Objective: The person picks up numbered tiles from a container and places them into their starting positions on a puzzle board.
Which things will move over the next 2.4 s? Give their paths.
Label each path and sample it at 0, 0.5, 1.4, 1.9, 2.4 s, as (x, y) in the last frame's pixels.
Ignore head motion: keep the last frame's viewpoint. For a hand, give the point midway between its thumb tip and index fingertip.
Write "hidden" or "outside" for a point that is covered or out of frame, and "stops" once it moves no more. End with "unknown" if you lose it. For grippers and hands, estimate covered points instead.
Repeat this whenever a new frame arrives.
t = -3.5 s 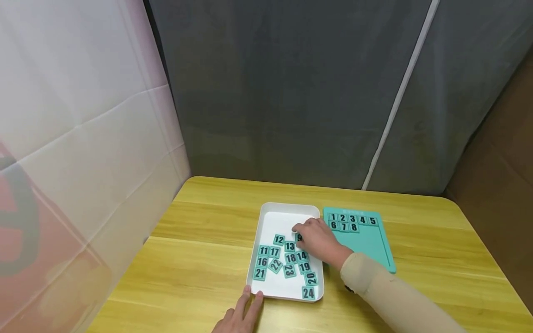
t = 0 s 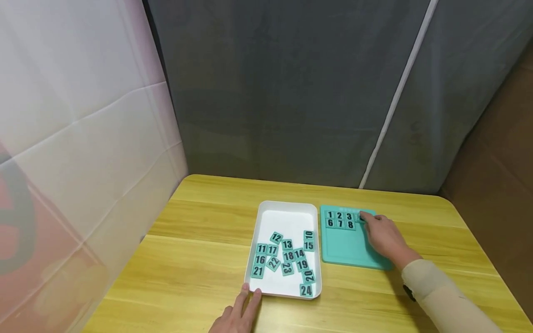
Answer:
right hand: (349, 218) (348, 225) (350, 218) (347, 216) (292, 237)

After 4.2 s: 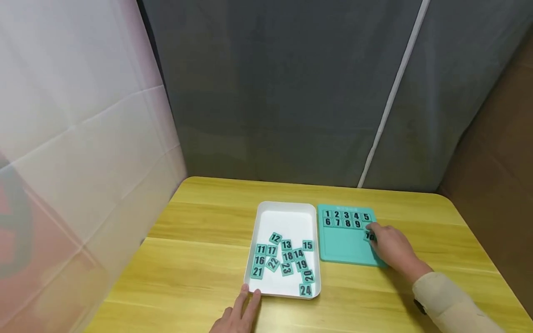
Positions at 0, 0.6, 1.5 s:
teal tile number 10: (369, 236) (367, 223) (367, 223)
right hand: (356, 234) (360, 222) (310, 220)

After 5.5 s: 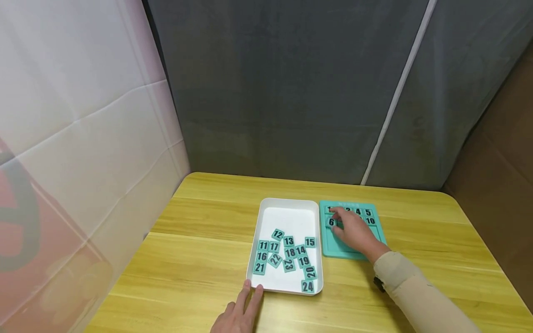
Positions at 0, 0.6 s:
teal tile number 6: (331, 222) (341, 195)
right hand: (319, 217) (332, 193)

